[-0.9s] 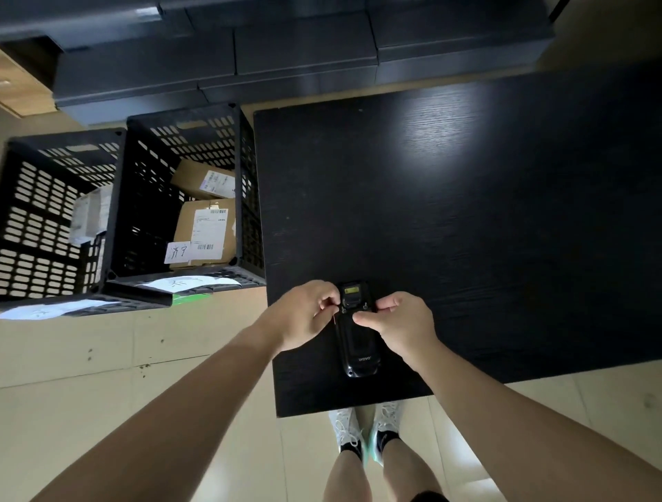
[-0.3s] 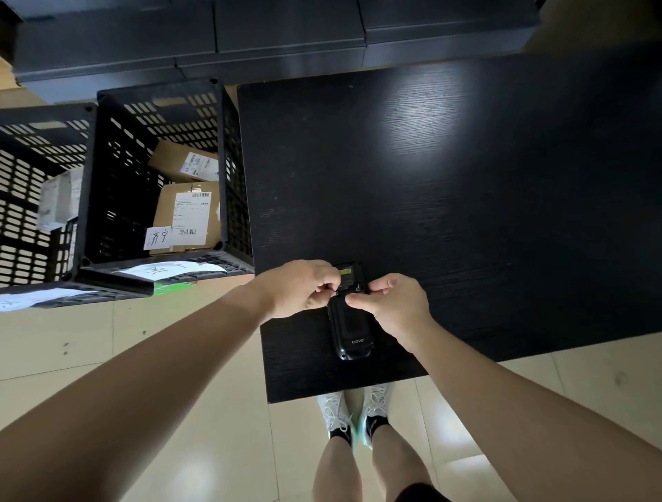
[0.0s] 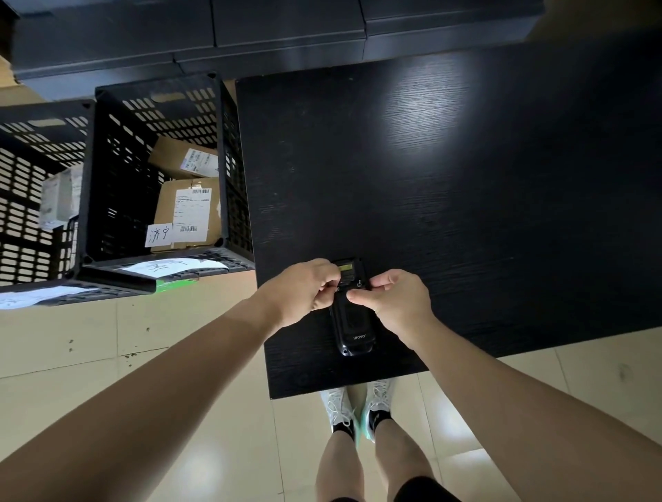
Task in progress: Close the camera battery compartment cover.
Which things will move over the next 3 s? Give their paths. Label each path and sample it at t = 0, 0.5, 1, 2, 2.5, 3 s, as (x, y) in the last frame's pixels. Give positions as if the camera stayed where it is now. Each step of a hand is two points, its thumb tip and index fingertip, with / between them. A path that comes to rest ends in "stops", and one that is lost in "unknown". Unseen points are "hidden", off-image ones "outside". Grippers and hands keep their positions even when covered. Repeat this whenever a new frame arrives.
left hand: (307, 295)/(322, 298) (331, 290)/(329, 296) (353, 301)/(321, 282) (346, 297)/(323, 284) stops
right hand: (348, 297)/(370, 284) (347, 294)/(369, 282) (351, 296)/(370, 284) (368, 281)/(364, 282) (367, 283)/(371, 283) (362, 280)/(363, 276)

